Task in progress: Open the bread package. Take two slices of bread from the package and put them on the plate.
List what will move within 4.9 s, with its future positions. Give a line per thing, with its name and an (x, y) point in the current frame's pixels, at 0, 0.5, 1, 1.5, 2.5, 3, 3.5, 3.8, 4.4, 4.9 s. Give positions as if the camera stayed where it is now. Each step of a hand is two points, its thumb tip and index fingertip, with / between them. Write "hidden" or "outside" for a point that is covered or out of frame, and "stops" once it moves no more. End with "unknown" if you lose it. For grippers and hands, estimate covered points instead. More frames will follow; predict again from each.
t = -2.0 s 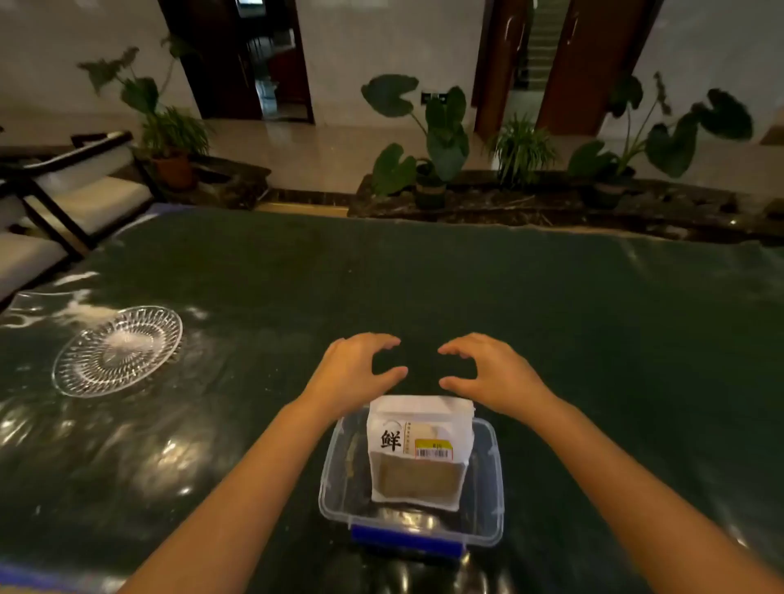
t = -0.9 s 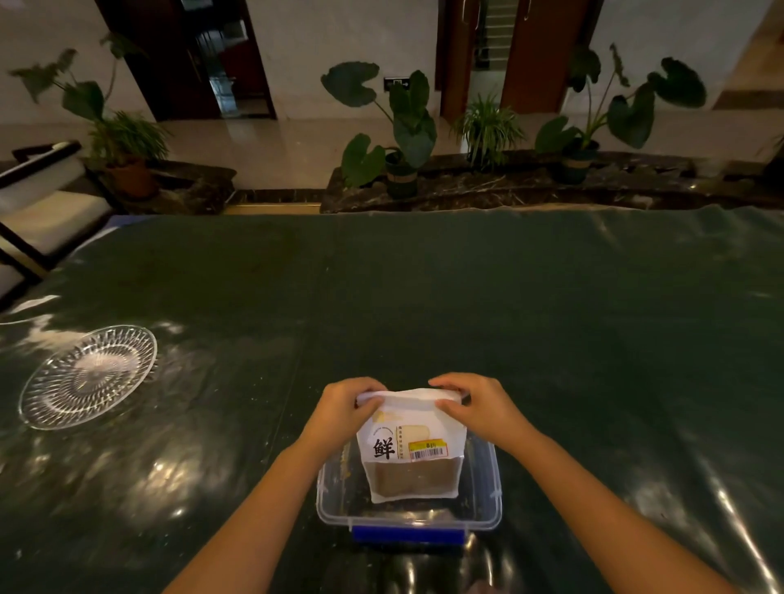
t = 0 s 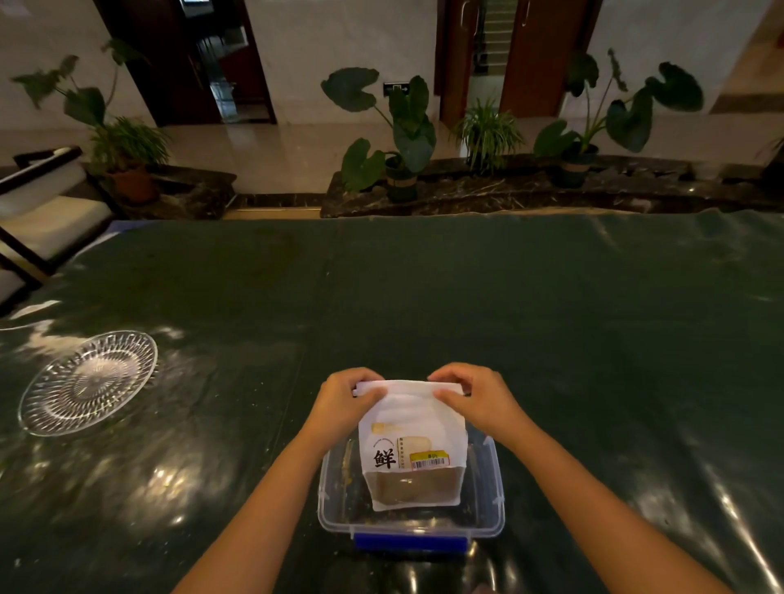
white paper bread bag: (413, 446) (410, 444) (413, 443) (414, 427) (417, 440) (409, 444) (415, 441) (418, 444) (421, 435) (415, 444)
left hand: (387, 385)/(390, 382) (385, 381)/(391, 382) (387, 426)/(394, 400) (383, 495)/(397, 472) (387, 394)/(374, 389) (367, 423)/(368, 425) (366, 428)/(365, 429) (369, 428)/(367, 429) (369, 413)/(369, 415) (397, 398)/(383, 338)
right hand: (431, 391)/(426, 380) (427, 377)/(423, 378) (426, 377)/(426, 380) (435, 342)/(434, 344) (439, 439)/(444, 392) (414, 439)/(414, 417) (405, 448)/(408, 424) (408, 431)/(413, 418) (420, 416)/(421, 409) (451, 369)/(439, 362)

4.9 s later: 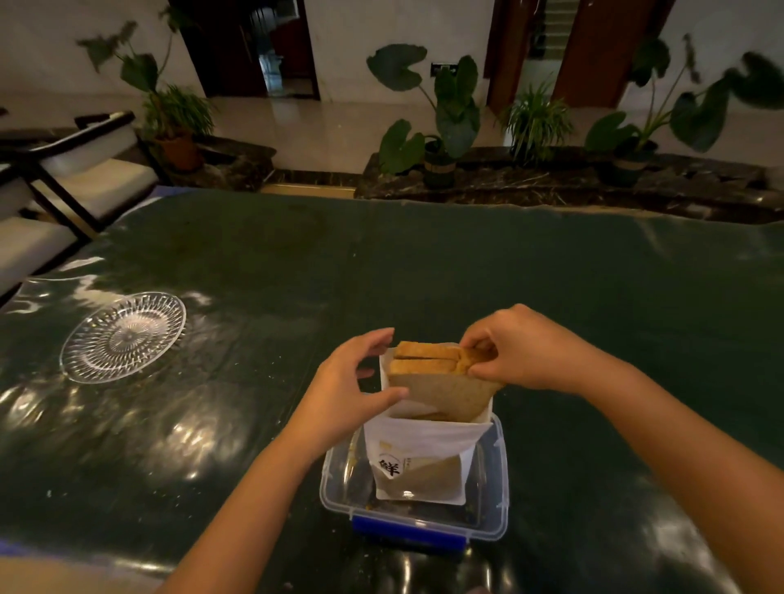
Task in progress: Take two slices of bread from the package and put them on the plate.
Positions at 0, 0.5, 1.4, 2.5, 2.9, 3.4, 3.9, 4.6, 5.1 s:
slice of bread: (441, 386) (453, 329) (81, 416) (68, 340) (93, 314) (136, 310) (147, 310) (123, 310) (133, 327)
slice of bread: (429, 350) (431, 277) hidden hidden hidden hidden hidden (157, 291) (156, 296)
left hand: (408, 390)/(400, 326) (424, 321)/(426, 296) (34, 408)/(33, 380) (33, 353)/(39, 327) (70, 318)/(74, 296) (119, 306)/(128, 294) (131, 302)/(137, 296) (110, 307)/(114, 297) (117, 322)/(122, 312)
right hand: (468, 367)/(456, 358) (490, 301)/(485, 255) (128, 391)/(139, 342) (98, 334)/(111, 309) (120, 315)/(131, 295) (156, 310)/(168, 296) (167, 305)/(174, 302) (143, 309)/(144, 302) (150, 325)/(159, 320)

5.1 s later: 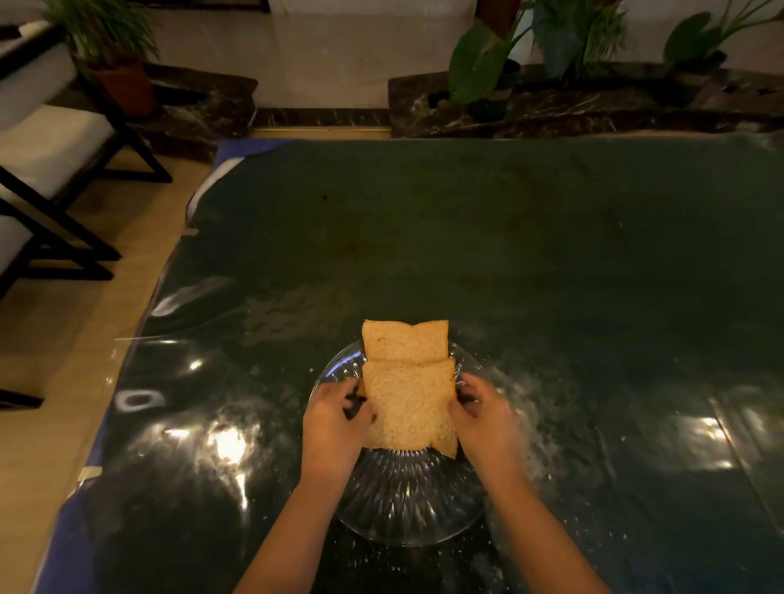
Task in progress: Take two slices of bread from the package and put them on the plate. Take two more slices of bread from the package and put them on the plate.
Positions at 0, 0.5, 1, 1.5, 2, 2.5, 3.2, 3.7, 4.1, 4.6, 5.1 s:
left hand: (372, 401)/(366, 379) (372, 401)/(370, 380) (372, 398)/(366, 379) (462, 423)/(446, 391) outside outside outside outside outside outside outside
right hand: (446, 398)/(447, 383) (447, 389)/(446, 371) (448, 386)/(440, 376) (533, 412)/(532, 389) outside outside outside outside outside outside outside

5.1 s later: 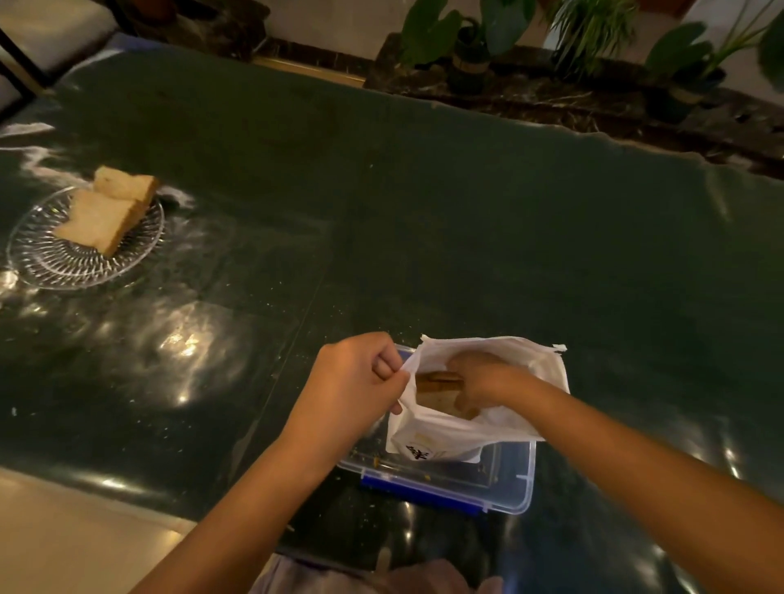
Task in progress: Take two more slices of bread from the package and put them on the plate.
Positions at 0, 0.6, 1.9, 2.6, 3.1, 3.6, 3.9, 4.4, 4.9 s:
white paper bread bag: (463, 407) (449, 409) (450, 393) (450, 393) (450, 393) (450, 393) (450, 393) hidden hidden
slice of bread: hidden hidden (547, 370) (470, 322) (110, 360) outside outside outside (45, 226)
slice of bread: hidden hidden (529, 316) (474, 241) (62, 452) hidden hidden hidden hidden
left hand: (408, 374)/(405, 377) (406, 385)/(403, 386) (485, 398)/(460, 257) (421, 307)/(425, 277) (44, 412)/(66, 335) outside outside outside (29, 229)/(38, 201)
right hand: (454, 410)/(447, 374) (447, 395)/(445, 386) (589, 343)/(572, 329) (499, 313)/(513, 267) (173, 338)/(177, 316) outside outside (13, 246)/(13, 222) (72, 236)/(61, 211)

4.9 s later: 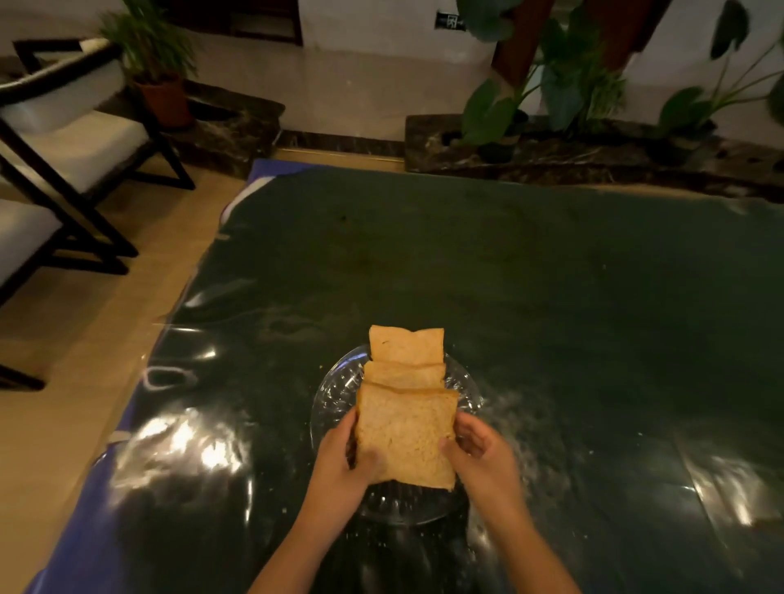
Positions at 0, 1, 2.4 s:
slice of bread: (407, 436) (411, 433) (412, 472)
slice of bread: hidden (400, 392) (411, 409)
left hand: (384, 445)/(373, 399) (381, 431)/(374, 426) (370, 430)/(395, 407)
right hand: (438, 441)/(444, 416) (441, 420)/(442, 405) (446, 432)/(443, 405)

